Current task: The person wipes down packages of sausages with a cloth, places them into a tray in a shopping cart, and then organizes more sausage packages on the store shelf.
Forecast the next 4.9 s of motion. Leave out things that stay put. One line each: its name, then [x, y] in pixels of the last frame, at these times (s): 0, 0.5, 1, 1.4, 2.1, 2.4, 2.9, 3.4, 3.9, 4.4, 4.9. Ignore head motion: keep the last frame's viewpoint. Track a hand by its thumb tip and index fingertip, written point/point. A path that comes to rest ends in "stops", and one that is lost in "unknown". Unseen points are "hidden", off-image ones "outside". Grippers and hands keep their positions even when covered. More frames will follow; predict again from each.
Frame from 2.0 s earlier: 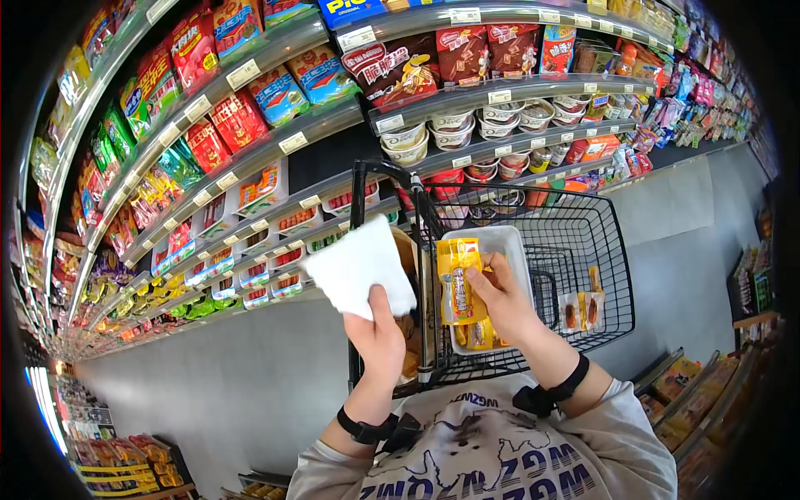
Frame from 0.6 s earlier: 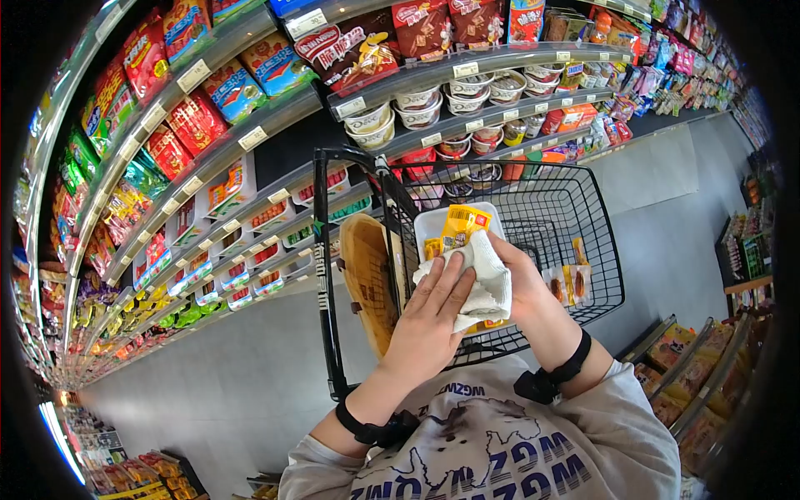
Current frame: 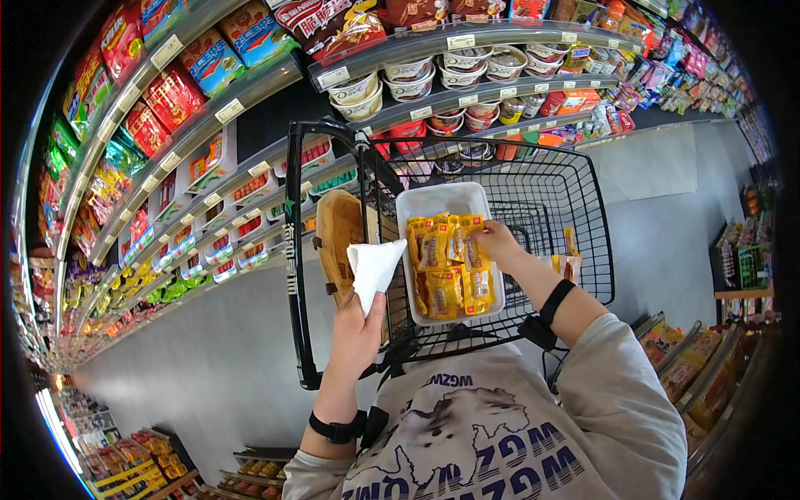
white cloth: [372, 267] [409, 269] [476, 246] [479, 255] [515, 220] [460, 246] [347, 234] [434, 284] [367, 266] [400, 258] [350, 247]
yellow and white sausage packet: [468, 242] [461, 259] hidden hidden hidden hidden hidden hidden hidden hidden hidden
yellow and white sausage packet: [569, 269] [569, 269] [569, 269] [573, 272] [538, 262] [509, 253] [431, 232] [431, 238] [430, 244] [421, 247] [411, 250]
left hand: [380, 294]/[374, 288] [416, 294]/[410, 288] [475, 256]/[469, 256] [479, 254]/[470, 259] [480, 264]/[504, 205] [426, 288]/[445, 234] [334, 275]/[323, 230] [392, 309]/[425, 276] [342, 293]/[354, 267] [384, 288]/[381, 245] [389, 273]/[391, 252]
right hand: [470, 233]/[470, 229] [462, 249]/[473, 240] [564, 256]/[566, 251] [570, 261]/[568, 255] [511, 221]/[494, 205] [490, 214]/[466, 210] [474, 211]/[455, 207] [454, 246]/[422, 237] [473, 230]/[442, 228] [462, 236]/[419, 235] [455, 248]/[430, 235]

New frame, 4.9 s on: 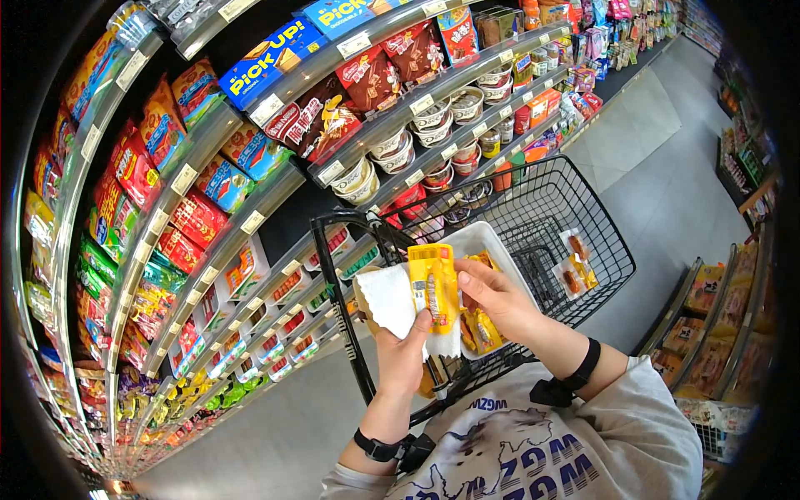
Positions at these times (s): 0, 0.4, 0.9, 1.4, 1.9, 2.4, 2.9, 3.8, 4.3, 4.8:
white cloth: [389, 300] [400, 307] [482, 290] [467, 336] [488, 287] [440, 316] [416, 324] [488, 281] [464, 279] [511, 249]
yellow and white sausage packet: [434, 287] [466, 281] [463, 273] [491, 254] [475, 255] [485, 273] [470, 309] hidden hidden hidden
yellow and white sausage packet: [570, 280] [570, 280] [570, 280] [570, 280] [570, 280] [570, 280] [570, 280] [570, 280] [534, 249] hidden
left hand: [424, 310]/[421, 295] [403, 310]/[403, 307] [481, 329]/[469, 277] [454, 362]/[459, 328] [465, 326]/[478, 276] [442, 331]/[431, 342] [419, 335]/[422, 350] [490, 283]/[485, 291] [471, 286]/[467, 293] [503, 288]/[493, 239]
right hand: [463, 274]/[445, 272] [483, 265]/[465, 276] [485, 268]/[458, 269] [516, 234]/[488, 238] [489, 249]/[462, 256] [479, 252]/[475, 254] [472, 319]/[473, 311] [569, 263]/[566, 255] [539, 232]/[537, 234] [509, 240]/[491, 237]

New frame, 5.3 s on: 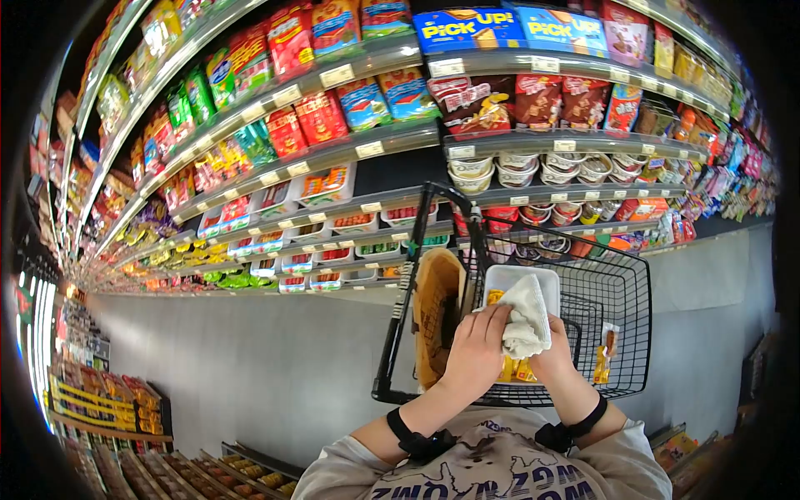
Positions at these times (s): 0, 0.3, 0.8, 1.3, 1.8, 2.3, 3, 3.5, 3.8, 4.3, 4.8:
white cloth: [524, 316] [496, 326] [412, 292] [505, 336] [499, 308] [457, 292] [496, 268] [522, 344] [451, 263] [519, 342] [480, 315]
yellow and white sausage packet: hidden hidden [500, 300] [520, 287] [507, 294] [492, 302] [498, 318] [535, 284] [516, 309] [520, 290] [525, 297]
left hand: [502, 342]/[505, 307] [469, 355]/[475, 318] [414, 317]/[409, 315] [462, 346]/[503, 318] [473, 341]/[485, 295] [473, 323]/[476, 311] [496, 305]/[491, 283] [491, 369]/[517, 328] [457, 298]/[448, 272] [496, 374]/[516, 327] [471, 352]/[470, 300]
right hand: [532, 311]/[518, 304] [513, 307]/[495, 305] [535, 284]/[518, 283] [553, 292]/[531, 288] [537, 292]/[516, 285] [512, 309]/[509, 285] [515, 296]/[494, 286] [567, 279]/[545, 261] [539, 301]/[522, 285] [551, 287]/[526, 271] [503, 316]/[487, 293]

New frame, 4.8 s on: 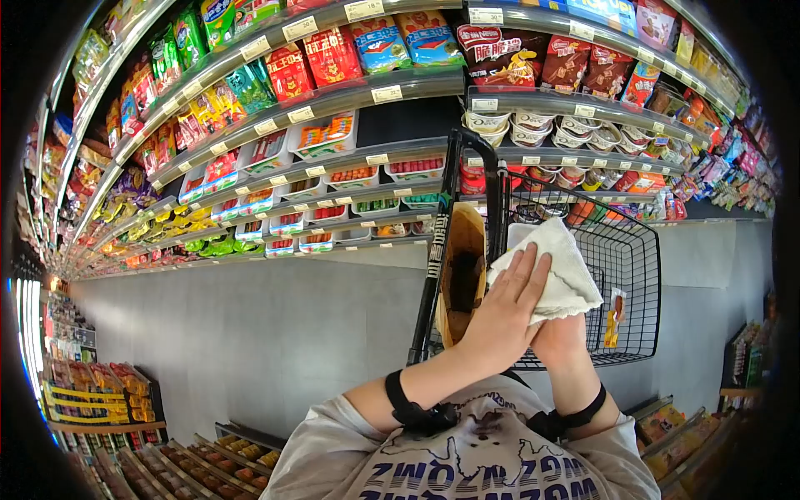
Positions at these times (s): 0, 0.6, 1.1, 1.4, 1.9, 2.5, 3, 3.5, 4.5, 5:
white cloth: [554, 271] [554, 321] [511, 293] [523, 309] [568, 301] [558, 308] [616, 250] [686, 282] [680, 281] [646, 309]
yellow and white sausage packet: [593, 253] [599, 262] [564, 298] [546, 315] [560, 316] [560, 316] [560, 316] [560, 316] hidden hidden
yellow and white sausage packet: [618, 305] [618, 305] [618, 305] [618, 305] [618, 305] [615, 293] [655, 266] [671, 247] [651, 248] [668, 258]
left hand: [540, 313]/[546, 255] [529, 346]/[546, 308] [515, 312]/[503, 317] [531, 322]/[518, 321] [572, 305]/[556, 305] [562, 311]/[546, 309] [630, 265]/[610, 253] [676, 313]/[688, 273] [669, 317]/[682, 275] [641, 330]/[634, 312]
right hand: [571, 273]/[548, 249] [618, 255]/[595, 235] [561, 297]/[562, 296] [545, 308]/[550, 304] [622, 304]/[626, 302] [612, 301]/[619, 288] [671, 261]/[651, 254] [687, 258]/[672, 242] [677, 271]/[657, 257] [688, 255]/[671, 239]

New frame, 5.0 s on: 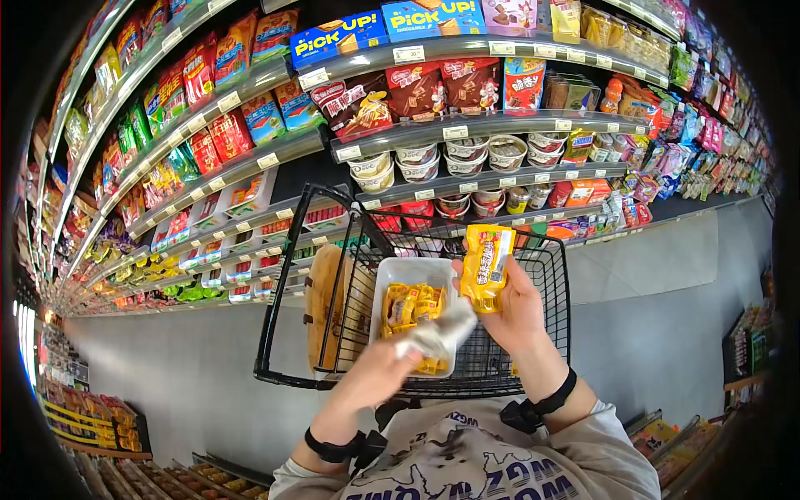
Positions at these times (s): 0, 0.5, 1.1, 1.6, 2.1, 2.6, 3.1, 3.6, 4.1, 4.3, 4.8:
white cloth: [440, 329] [421, 302] [402, 299] [468, 274] [417, 311] [472, 290] [458, 327] [462, 280] [435, 315] [385, 317] [358, 327]
yellow and white sausage packet: [485, 266] [446, 282] [455, 294] [472, 284] [487, 273] [483, 275] [480, 277] [461, 280] [444, 284] [410, 295] [382, 296]
left hand: [421, 353]/[427, 333] [449, 327]/[435, 303] [415, 315]/[419, 307] [465, 303]/[450, 268] [412, 318]/[413, 314] [466, 332]/[477, 287] [448, 360]/[460, 327] [455, 324]/[452, 270] [430, 342]/[427, 307] [400, 327]/[390, 310] [364, 321]/[365, 310]
right hand: [512, 256]/[479, 242] [439, 302]/[453, 250] [466, 288]/[453, 274] [476, 288]/[462, 268] [505, 255]/[479, 248] [491, 283]/[467, 274] [507, 262]/[472, 253] [483, 274]/[454, 262] [460, 274]/[438, 266] [437, 282]/[423, 267] [397, 302]/[393, 282]

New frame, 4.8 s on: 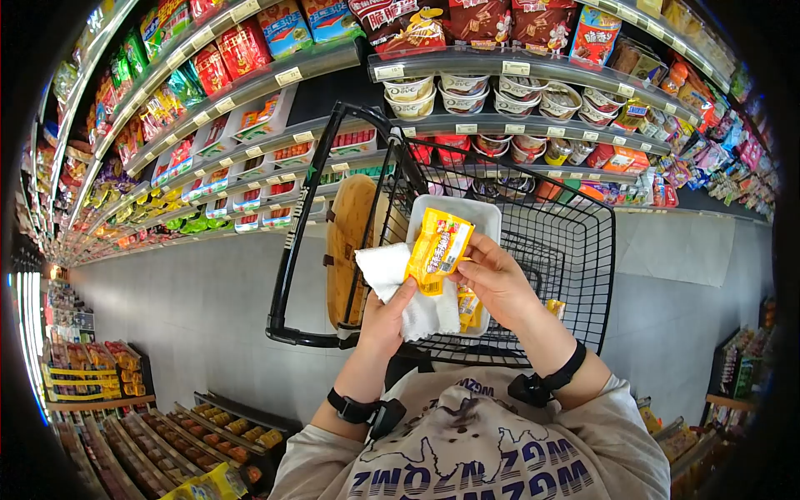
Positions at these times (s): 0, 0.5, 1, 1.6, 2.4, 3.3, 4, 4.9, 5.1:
white cloth: [402, 286] [378, 270] [341, 274] [354, 278] [439, 296] [430, 222] [567, 293] [550, 281] [517, 274]
yellow and white sausage packet: [438, 251] [445, 227] [437, 244] [444, 242] hidden hidden hidden hidden hidden
yellow and white sausage packet: [554, 309] [554, 309] [554, 309] [554, 309] [551, 324] [549, 264] [565, 236] [557, 249] [541, 257]
left hand: [412, 280]/[411, 264] [380, 263]/[378, 256] [337, 265]/[341, 260] [351, 268]/[352, 260] [428, 274]/[430, 278] [437, 224]/[427, 197] [549, 328]/[586, 291] [553, 317]/[542, 268] [523, 300]/[517, 271]
right hand: [462, 264]/[454, 236] [457, 226]/[455, 217] [437, 238]/[445, 234] [451, 242]/[463, 228] [548, 311]/[558, 300] [575, 261]/[553, 249] [595, 233]/[564, 218] [606, 253]/[560, 224] [598, 263]/[563, 224]

